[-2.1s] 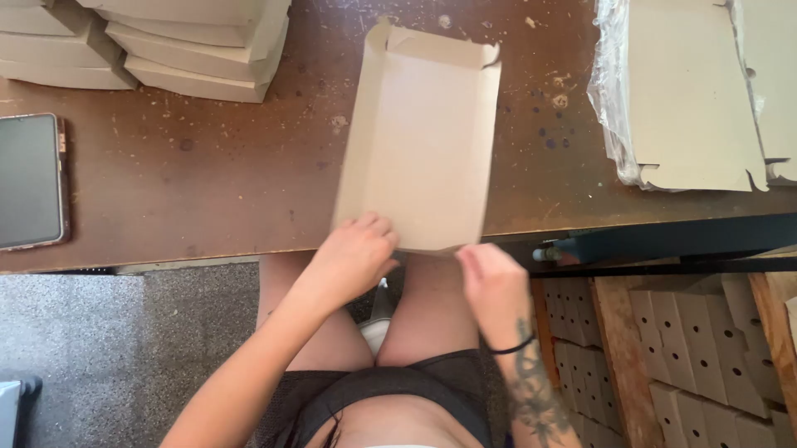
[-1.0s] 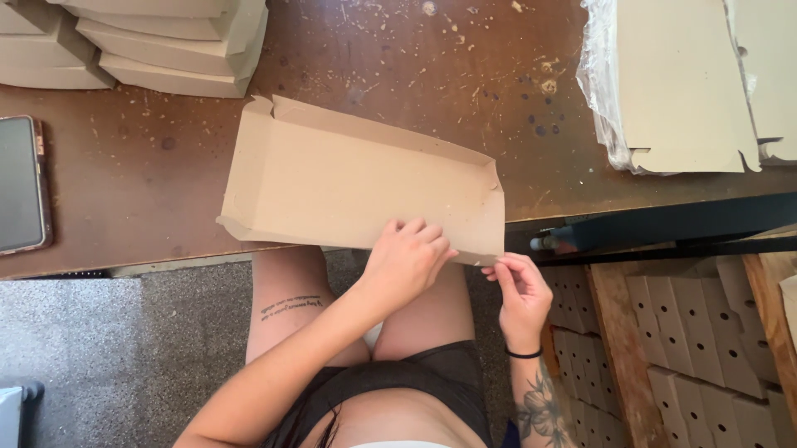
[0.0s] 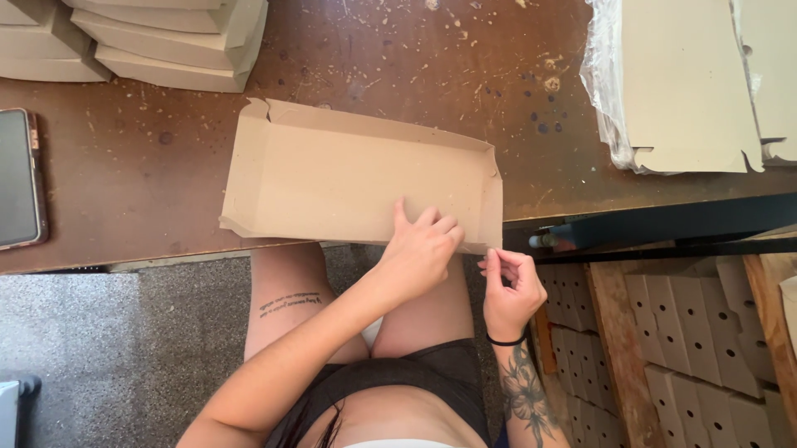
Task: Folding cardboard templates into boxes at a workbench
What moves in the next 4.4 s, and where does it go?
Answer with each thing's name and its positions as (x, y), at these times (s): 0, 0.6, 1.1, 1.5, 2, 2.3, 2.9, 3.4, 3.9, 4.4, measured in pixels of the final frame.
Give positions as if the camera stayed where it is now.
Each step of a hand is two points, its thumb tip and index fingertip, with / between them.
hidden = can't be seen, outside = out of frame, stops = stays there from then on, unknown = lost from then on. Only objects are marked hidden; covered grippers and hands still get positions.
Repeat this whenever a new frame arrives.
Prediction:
brown cardboard box base tray: (365, 177) (367, 185) (382, 158) (379, 151) (373, 137) (373, 126) (336, 157) (337, 152) (335, 150) (374, 178)
left hand: (438, 253)/(452, 244) (414, 264)/(439, 229) (406, 296)/(409, 267) (388, 272)/(379, 272) (399, 243)/(392, 251) (394, 248)/(392, 255) (419, 279)/(437, 243) (412, 229)/(408, 231) (413, 234)/(412, 236) (381, 298)/(390, 295)
right hand: (494, 250)/(497, 251) (488, 237)/(492, 240) (470, 199)/(467, 179) (418, 269)/(417, 265) (415, 251)/(429, 256) (413, 255)/(420, 255) (457, 248)/(464, 209) (455, 245)/(454, 244) (426, 238)/(429, 240) (505, 246)/(474, 224)

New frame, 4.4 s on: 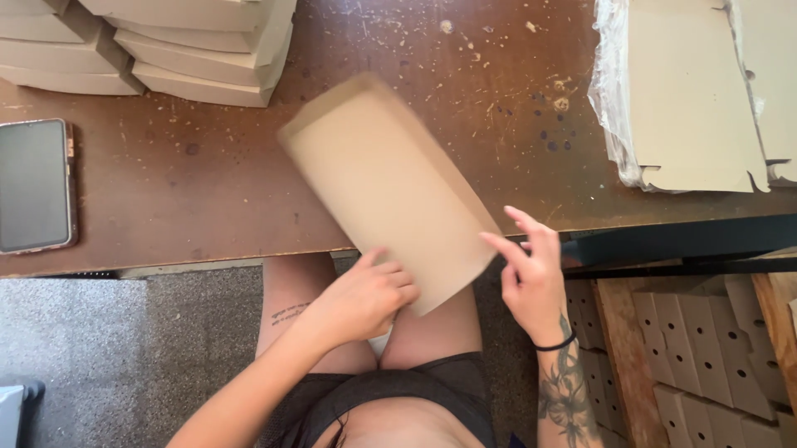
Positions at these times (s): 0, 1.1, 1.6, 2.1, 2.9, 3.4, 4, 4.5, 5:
brown cardboard box base tray: (389, 190) (327, 130) hidden hidden (309, 155) (316, 151) stops
cardboard lid template with thumb notches: (770, 77) outside outside outside (457, 123) (480, 144) (499, 135) (511, 148) (515, 154)
left hand: (393, 307)/(403, 304) (313, 226)/(297, 225) unknown
right hand: (516, 258)/(487, 236) (767, 147)/(789, 136) (769, 131)/(776, 133) outside (390, 221)/(408, 217) (505, 253)/(495, 237) (498, 227)/(502, 225) (494, 267)/(492, 252) (532, 258)/(542, 260)

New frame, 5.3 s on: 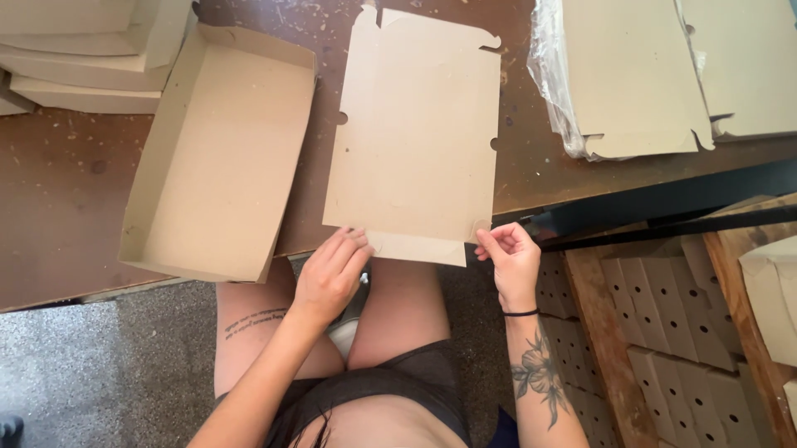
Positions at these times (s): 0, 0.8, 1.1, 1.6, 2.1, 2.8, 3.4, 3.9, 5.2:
cardboard lid template with thumb notches: (416, 134) (434, 195) (442, 198) (435, 170) (434, 158) (441, 176) (437, 171) (446, 178) (401, 116)
left hand: (365, 254)/(372, 247) (362, 272)/(372, 274) (356, 339)/(371, 272) (367, 242)/(371, 232) (373, 205)/(359, 195) (419, 234)/(417, 235) (411, 225)/(410, 232) (420, 235)/(422, 246) (370, 220)/(345, 220)
right hand: (478, 232)/(487, 236) (502, 245)/(497, 238) (513, 246)/(499, 242) (493, 237)/(488, 229) (496, 211)/(515, 204) (481, 301)/(515, 275) (511, 286)/(520, 291) (539, 308)/(534, 295) (441, 215)/(449, 217)

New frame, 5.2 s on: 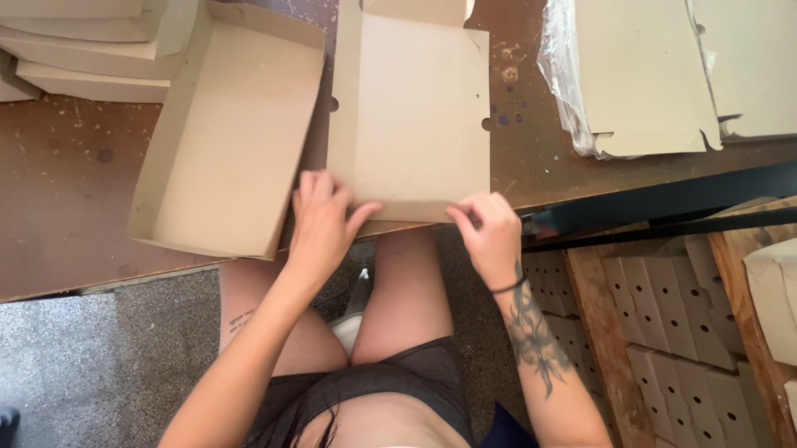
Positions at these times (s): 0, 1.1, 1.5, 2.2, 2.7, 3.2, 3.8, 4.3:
cardboard lid template with thumb notches: (410, 109) (412, 126) (439, 147) (449, 158) (441, 158) (445, 139) (452, 173) (418, 142)
left hand: (377, 214)/(351, 214) (405, 237)/(392, 238) (388, 241)/(388, 251) (377, 254)/(384, 227) (374, 218)/(347, 210) (400, 239)/(383, 232) (405, 278)/(393, 283) (434, 246)/(426, 254)
right hand: (448, 209)/(456, 212) (457, 237)/(469, 241) (510, 246)/(514, 237) (510, 222)/(509, 199) (499, 206)/(514, 206) (478, 219)/(492, 205) (432, 302)/(446, 289) (481, 266)/(479, 261)

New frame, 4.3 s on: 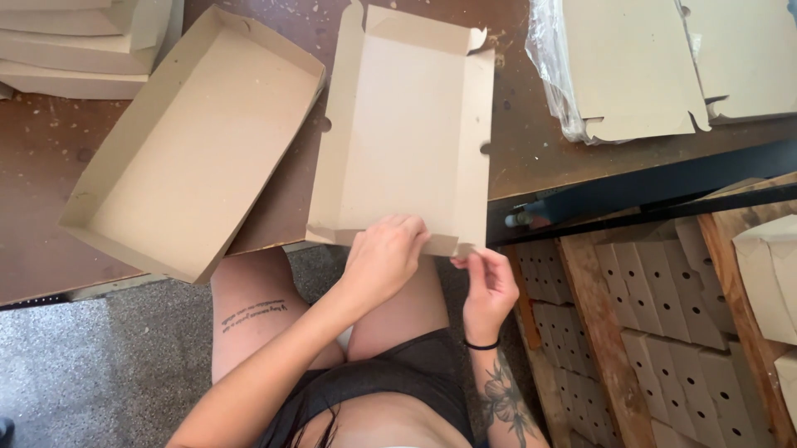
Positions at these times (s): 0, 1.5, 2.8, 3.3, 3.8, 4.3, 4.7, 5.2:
cardboard lid template with thumb notches: (406, 131) (453, 102) (444, 128) (493, 127) (444, 134) (432, 126) (429, 111) (423, 104)
left hand: (426, 235)/(418, 244) (435, 253)/(433, 249) (506, 227)/(495, 226) (394, 191)/(401, 178) (429, 289)/(442, 240) (424, 240)/(413, 240) (442, 224)/(433, 227) (424, 228)/(420, 222)
right hand: (474, 254)/(472, 250) (448, 245)/(461, 217) (517, 236)/(520, 237) (599, 220)/(595, 224) (473, 226)/(479, 210) (457, 248)/(455, 251) (475, 234)/(475, 233) (475, 214)/(480, 215)

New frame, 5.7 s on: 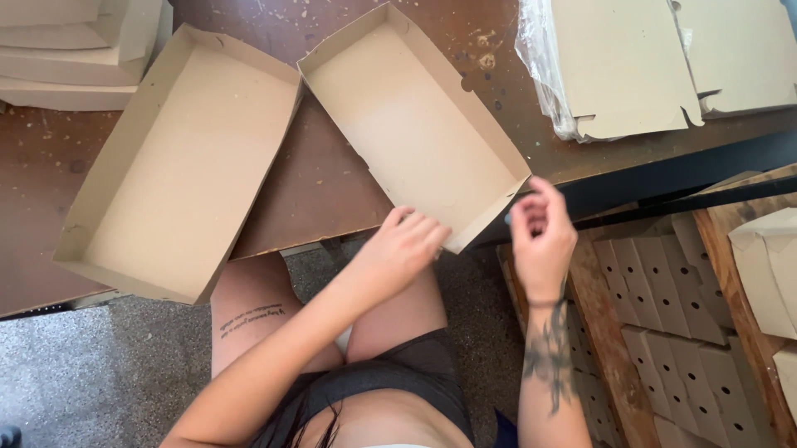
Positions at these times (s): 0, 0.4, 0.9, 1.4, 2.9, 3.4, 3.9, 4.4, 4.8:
brown cardboard box base tray: (183, 164) (183, 164) (183, 164) (183, 164) (169, 175) (236, 154) (176, 120) (302, 107) (332, 104)
cardboard lid template with thumb notches: (416, 127) (421, 122) (425, 120) (419, 110) (397, 132) (407, 91) (311, 49) (404, 123) (420, 71)
left hand: (436, 257)/(437, 239) (447, 228)/(436, 222) (458, 213)/(448, 213) (452, 208)/(446, 209) (139, 276)/(161, 226) (211, 263)/(188, 229) (284, 247)/(227, 177) (285, 111)/(244, 78) (316, 108)/(286, 67)
right hand: (516, 208)/(528, 190) (476, 249)/(477, 250) (484, 249)/(484, 249) (457, 224)/(465, 230) (383, 247)/(391, 242) (515, 244)/(506, 179) (436, 168)/(419, 133) (505, 187)/(487, 162) (511, 150)/(499, 111)

